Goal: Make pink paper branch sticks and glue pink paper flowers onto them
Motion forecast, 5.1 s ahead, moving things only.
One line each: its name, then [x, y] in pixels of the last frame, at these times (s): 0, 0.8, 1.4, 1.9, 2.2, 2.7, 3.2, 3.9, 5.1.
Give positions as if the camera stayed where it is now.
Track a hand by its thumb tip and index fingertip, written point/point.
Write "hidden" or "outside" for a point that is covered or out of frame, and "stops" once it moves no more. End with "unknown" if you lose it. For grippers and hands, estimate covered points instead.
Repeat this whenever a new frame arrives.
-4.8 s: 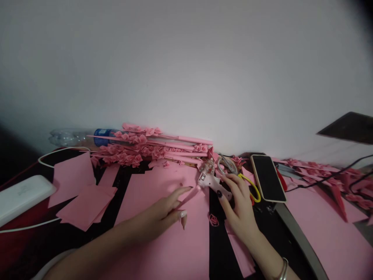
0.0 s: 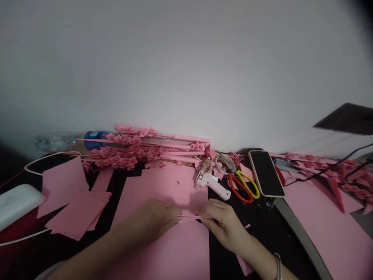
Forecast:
folded pink paper strip: [191, 217] [192, 211] [191, 206] [189, 206] [189, 205] [191, 200] [190, 202] [191, 209] [192, 210]
left hand: [177, 217]/[172, 226] [177, 210]/[175, 217] [175, 206]/[170, 213] [175, 206]/[170, 215] [175, 204]/[172, 211] [173, 199]/[175, 199] [173, 202]/[175, 201] [177, 207]/[172, 213] [179, 208]/[179, 213]
right hand: [201, 216]/[200, 225] [202, 210]/[206, 219] [205, 206]/[210, 215] [206, 205]/[210, 215] [208, 203]/[212, 214] [208, 202]/[206, 205] [209, 204]/[208, 210] [204, 210]/[210, 220] [200, 210]/[203, 217]

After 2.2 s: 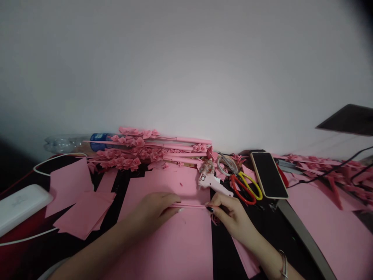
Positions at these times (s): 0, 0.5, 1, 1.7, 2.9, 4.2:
folded pink paper strip: [192, 206] [193, 201] [193, 203] [194, 210] [195, 211] [179, 169]
left hand: [178, 205]/[175, 212] [176, 200]/[178, 200] [176, 202]/[178, 202] [180, 208]/[175, 214] [182, 209]/[181, 214] [169, 185]/[176, 171]
right hand: [210, 204]/[214, 215] [211, 203]/[209, 206] [212, 205]/[211, 211] [207, 211]/[213, 221] [202, 211]/[206, 218] [191, 196]/[188, 200]

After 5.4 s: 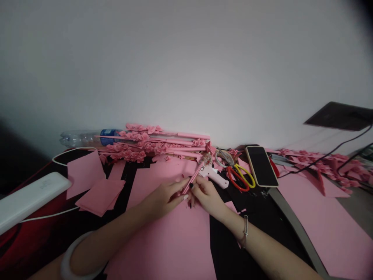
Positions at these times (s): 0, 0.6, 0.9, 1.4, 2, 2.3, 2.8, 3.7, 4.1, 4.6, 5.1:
folded pink paper strip: [192, 180] [187, 190] [186, 190] [186, 190] [184, 188] [185, 191] stops
left hand: [185, 195]/[193, 186] [184, 199]/[191, 185] [184, 200]/[189, 186] [186, 197]/[187, 171] [185, 192]/[183, 169] [187, 194]/[188, 173] [187, 192]/[184, 170] unknown
right hand: [189, 188]/[189, 190] [190, 198]/[187, 197] [188, 195]/[188, 198] [188, 192]/[184, 170] [186, 190]/[182, 171] [186, 192]/[178, 175] [186, 190]/[178, 173] [185, 195]/[175, 178] [186, 194]/[177, 180] [184, 194]/[178, 176] [184, 192]/[179, 175]

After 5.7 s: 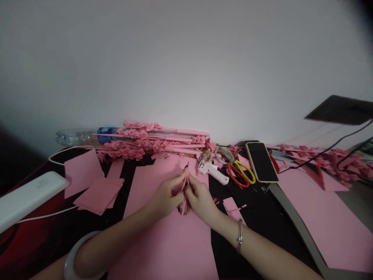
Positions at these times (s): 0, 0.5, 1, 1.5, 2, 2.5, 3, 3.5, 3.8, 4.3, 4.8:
folded pink paper strip: [185, 188] [184, 186] [184, 182] [182, 185] [178, 180] [177, 179] [178, 180] [177, 181] stops
left hand: [184, 196]/[190, 169] [187, 192]/[187, 167] [187, 190]/[191, 175] [191, 187]/[185, 184] [184, 180]/[179, 175] [184, 181]/[178, 179] [182, 178]/[180, 180] [182, 181]/[187, 178] [182, 181]/[188, 177] [182, 180]/[189, 176] [184, 184]/[190, 181]
right hand: [184, 186]/[178, 180] [185, 184]/[180, 173] [182, 185]/[189, 179] [182, 189]/[190, 186] [183, 186]/[182, 202] [184, 189]/[181, 204] [183, 189]/[185, 204] [183, 191]/[192, 204] stops

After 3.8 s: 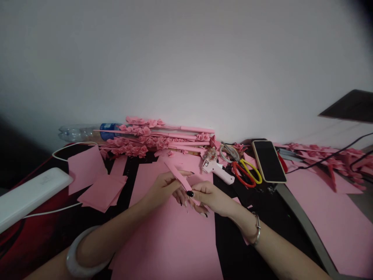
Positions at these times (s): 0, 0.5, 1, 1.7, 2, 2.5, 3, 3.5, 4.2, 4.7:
left hand: [186, 181]/[192, 176] [187, 180]/[193, 175] [189, 184]/[194, 180] [189, 184]/[197, 182] [191, 185]/[199, 185] [188, 182]/[194, 178] [183, 176]/[188, 171] [185, 178]/[191, 168] [180, 169]/[177, 174] [179, 176]/[177, 181]
right hand: [188, 192]/[195, 206] [187, 193]/[194, 207] [190, 194]/[196, 205] [188, 194]/[196, 205] [186, 193]/[192, 206] [187, 190]/[191, 203] [187, 188]/[191, 202] [190, 186]/[194, 200] [199, 181]/[196, 184] [202, 179]/[202, 182]

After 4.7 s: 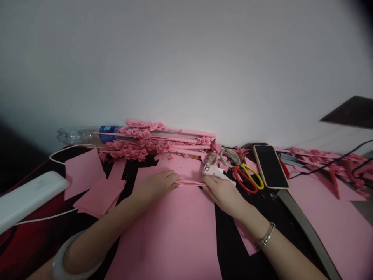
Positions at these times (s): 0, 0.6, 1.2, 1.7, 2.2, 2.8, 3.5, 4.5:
folded pink paper strip: [189, 183] [188, 187] [189, 188] [189, 189] [189, 185] [188, 185] [186, 190] [187, 191]
left hand: [179, 181]/[177, 186] [179, 185]/[172, 195] [176, 187]/[178, 194] [181, 191]/[181, 196] [181, 186]/[181, 190] [175, 188]/[172, 194] [177, 189]/[174, 197] unknown
right hand: [203, 185]/[203, 187] [203, 189]/[204, 196] [202, 192]/[203, 199] [202, 192]/[203, 199] [203, 188]/[203, 194] [201, 188]/[201, 191] [195, 193]/[198, 197] [194, 194]/[196, 196]

